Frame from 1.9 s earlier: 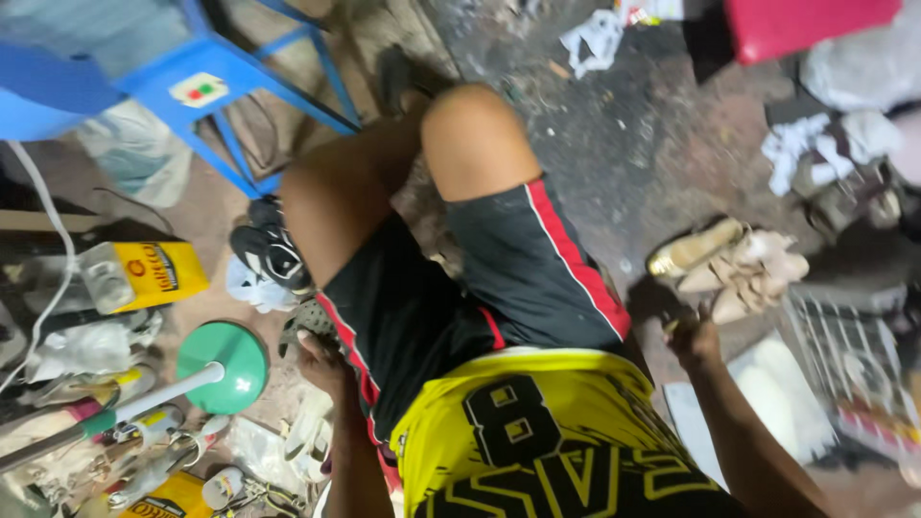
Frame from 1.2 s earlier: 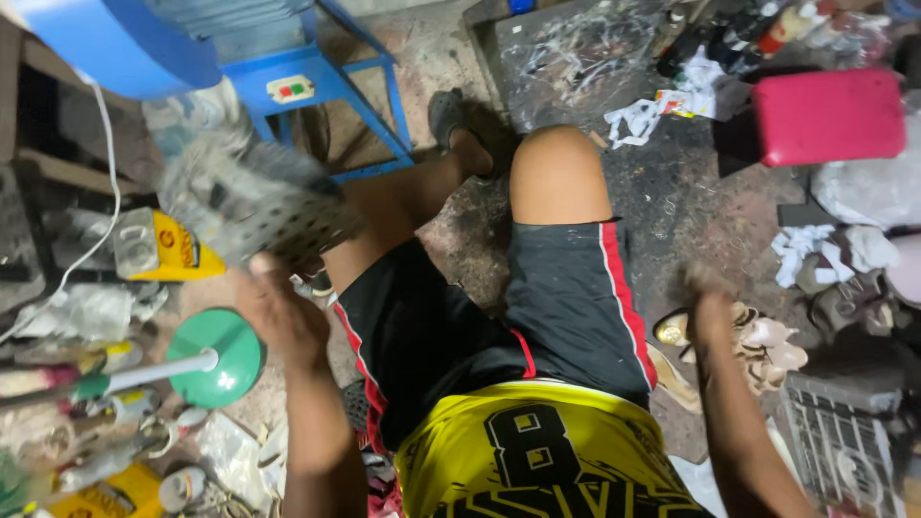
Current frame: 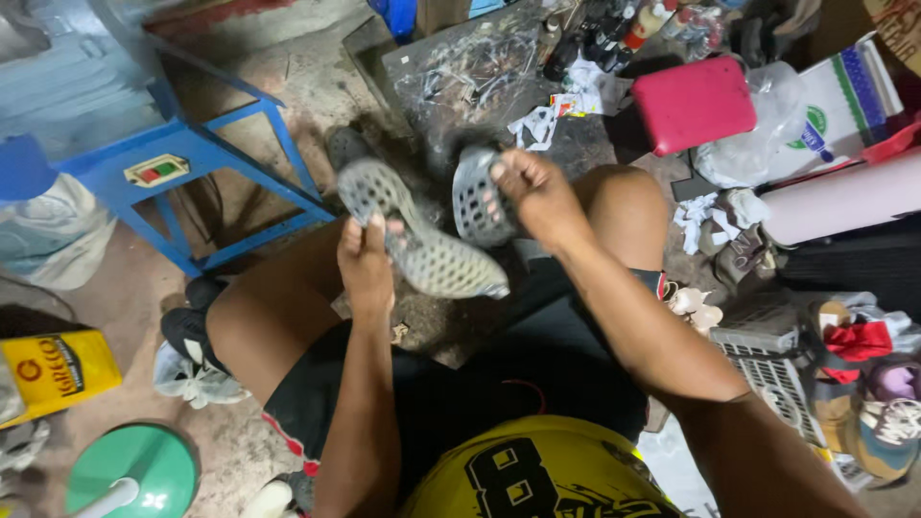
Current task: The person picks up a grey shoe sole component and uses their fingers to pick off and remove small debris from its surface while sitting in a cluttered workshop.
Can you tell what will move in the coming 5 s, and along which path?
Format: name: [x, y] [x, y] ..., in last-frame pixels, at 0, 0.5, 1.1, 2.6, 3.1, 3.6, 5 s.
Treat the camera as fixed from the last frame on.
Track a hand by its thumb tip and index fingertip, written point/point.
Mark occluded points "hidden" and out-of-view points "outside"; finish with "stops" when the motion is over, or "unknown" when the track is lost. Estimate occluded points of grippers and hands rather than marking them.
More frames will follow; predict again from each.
grey perforated sole piece with cutout: [482, 194] [452, 147] hidden [417, 101] [383, 104] [316, 152] [305, 155]
grey perforated sole piece: [420, 237] [396, 215] [442, 263] [399, 261] stops
left hand: [380, 215]/[387, 215] [409, 217]/[414, 203] [430, 231]/[428, 246] [285, 427]/[250, 424] [308, 451]/[288, 455] [327, 447]/[296, 451] [212, 276]/[174, 258]
right hand: [492, 168]/[487, 179] [467, 122]/[454, 108] outside [409, 40]/[417, 51] [366, 37]/[364, 45] [361, 117]/[359, 128] [301, 146]/[262, 112]

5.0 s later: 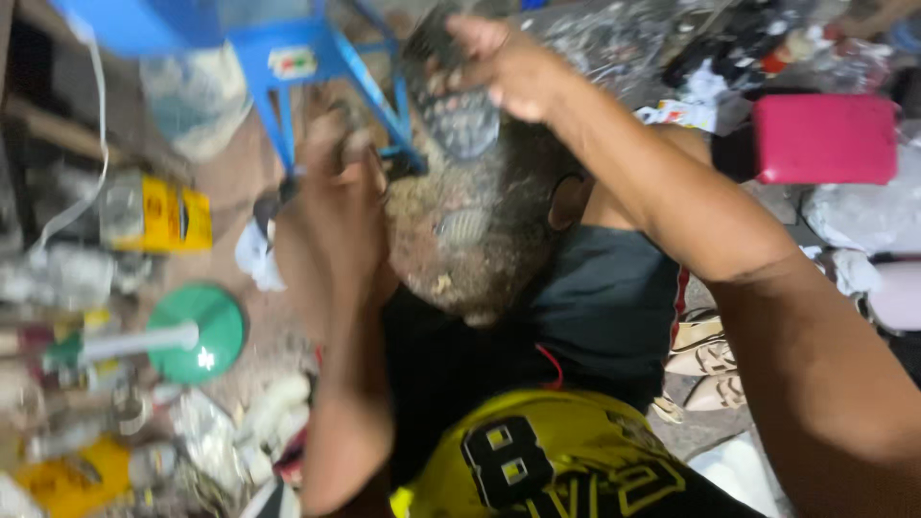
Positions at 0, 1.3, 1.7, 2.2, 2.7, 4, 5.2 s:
grey perforated sole piece with cutout: [453, 89] [434, 73] [463, 91] [472, 73] [486, 5] outside [477, 16]
left hand: [365, 157]/[342, 139] [277, 86]/[298, 89] [283, 89]/[300, 88] [358, 103]/[386, 105] [476, 9]/[492, 7] [476, 14]/[497, 10] [476, 17]/[500, 13]
right hand: [452, 81]/[433, 46] [473, 76]/[454, 51] [479, 66]/[468, 54] [497, 45]/[487, 31] [501, 12]/outside outside outside

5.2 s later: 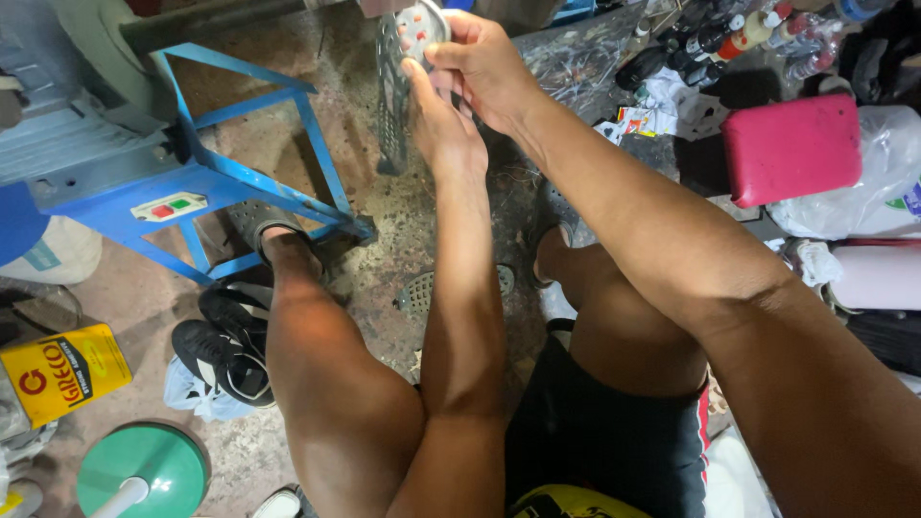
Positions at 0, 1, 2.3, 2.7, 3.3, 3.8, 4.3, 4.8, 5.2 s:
grey perforated sole piece with cutout: [406, 69] [398, 49] [388, 74] [382, 59] [421, 37] [442, 96] [458, 104] stops
left hand: [403, 67]/[433, 50] [398, 64]/[426, 42] [399, 56]/[433, 33] [399, 66]/[426, 41] [416, 58]/[420, 68] [407, 49]/[416, 48] [401, 40]/[415, 45] [384, 44]/[399, 37] [375, 43]/[389, 35]
right hand: [427, 52]/[417, 35] [419, 45]/[412, 32] [412, 37]/[414, 37] [406, 47]/[405, 50] [445, 37]/[450, 54] [428, 38]/[410, 23] [421, 29]/[409, 28] [412, 40]/[407, 36] [413, 42]/[406, 35]

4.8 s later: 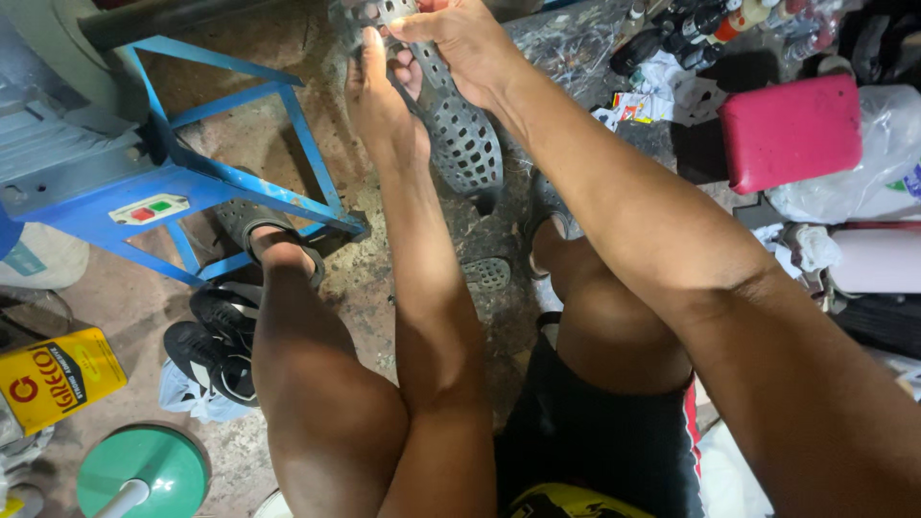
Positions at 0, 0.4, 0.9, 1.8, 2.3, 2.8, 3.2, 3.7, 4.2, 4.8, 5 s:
grey perforated sole piece with cutout: [439, 98] [440, 94] [407, 45] [408, 92] [404, 86] [420, 76] [435, 73] [436, 79] [447, 78] [424, 80] [427, 84]
left hand: [367, 35]/[382, 28] [357, 34]/[372, 25] [364, 43]/[359, 16] [352, 52]/[340, 14] [354, 60]/[328, 18] [380, 63]/[341, 20] [380, 22]/outside [397, 56]/[339, 8] [409, 53]/outside [374, 36]/outside [385, 56]/outside
right hand: [396, 31]/[390, 26] [397, 32]/[389, 25] [419, 42]/[403, 20] [396, 53]/[371, 15] [396, 55]/[367, 0] [426, 50]/[405, 33] [426, 18]/[412, 18] [431, 39]/[415, 27] [435, 25]/[423, 19] [401, 11]/[390, 13] [404, 24]/[384, 17]

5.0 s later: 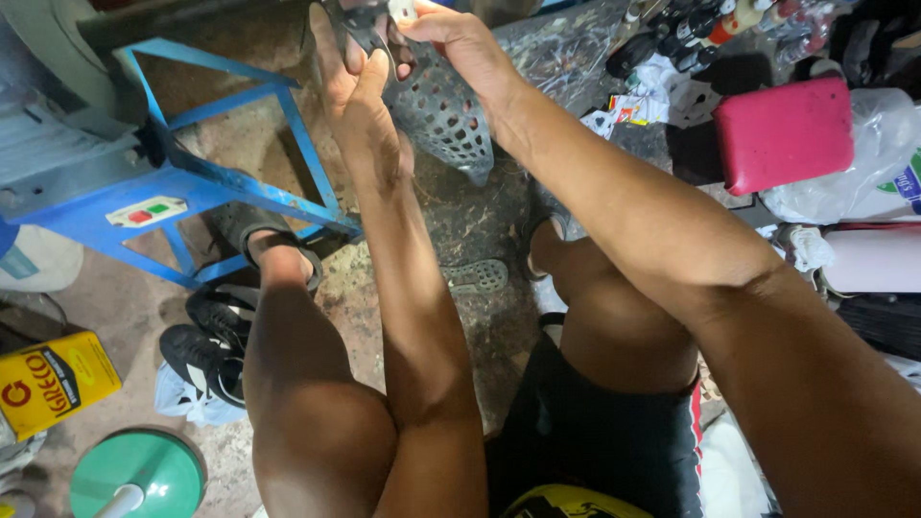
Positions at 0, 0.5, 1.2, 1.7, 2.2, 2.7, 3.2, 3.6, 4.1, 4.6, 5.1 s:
grey perforated sole piece with cutout: [426, 86] [406, 81] [414, 100] [410, 94] [392, 70] [395, 70] [382, 83] [391, 68] [394, 79] [384, 66] [390, 93]
left hand: [384, 60]/[320, 4] [385, 73]/[336, 17] [398, 99]/[376, 44] [358, 77]/[360, 52] [366, 53]/[357, 8] [373, 50]/[354, 7] [377, 80]/[350, 24] [377, 57]/[349, 1] [389, 87]/[353, 27] [379, 78]/[335, 10] [392, 116]/[355, 41]
right hand: [403, 28]/[383, 21] [409, 56]/[389, 37] [426, 65]/[412, 56] [424, 91]/[409, 78] [397, 44]/[381, 23] [400, 46]/outside [392, 54]/[364, 21] [398, 31]/outside [409, 48]/[380, 6] [391, 37]/[363, 6] [403, 60]/[375, 30]

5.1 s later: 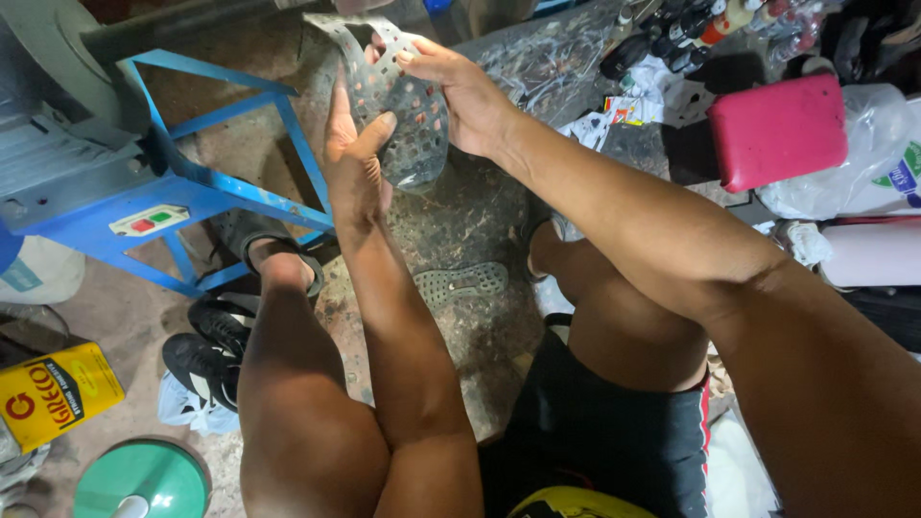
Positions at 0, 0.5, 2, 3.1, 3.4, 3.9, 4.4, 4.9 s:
grey perforated sole piece with cutout: [389, 98] [387, 90] [388, 107] [392, 102] [371, 114] [357, 46] [362, 55] [366, 63]
left hand: [391, 120]/[354, 46] [384, 107]/[339, 34] [392, 137]/[346, 50] [404, 145]/[357, 60] [376, 133]/[321, 63] [344, 61]/[353, 42] [342, 66]/[357, 46] [366, 86]/[358, 57]
right hand: [401, 65]/[373, 35] [387, 44]/[357, 19] [391, 64]/[362, 29] [394, 77]/[376, 14] [410, 117]/[393, 86] [381, 48]/[364, 24] [387, 52]/[363, 21] [394, 60]/[369, 32]

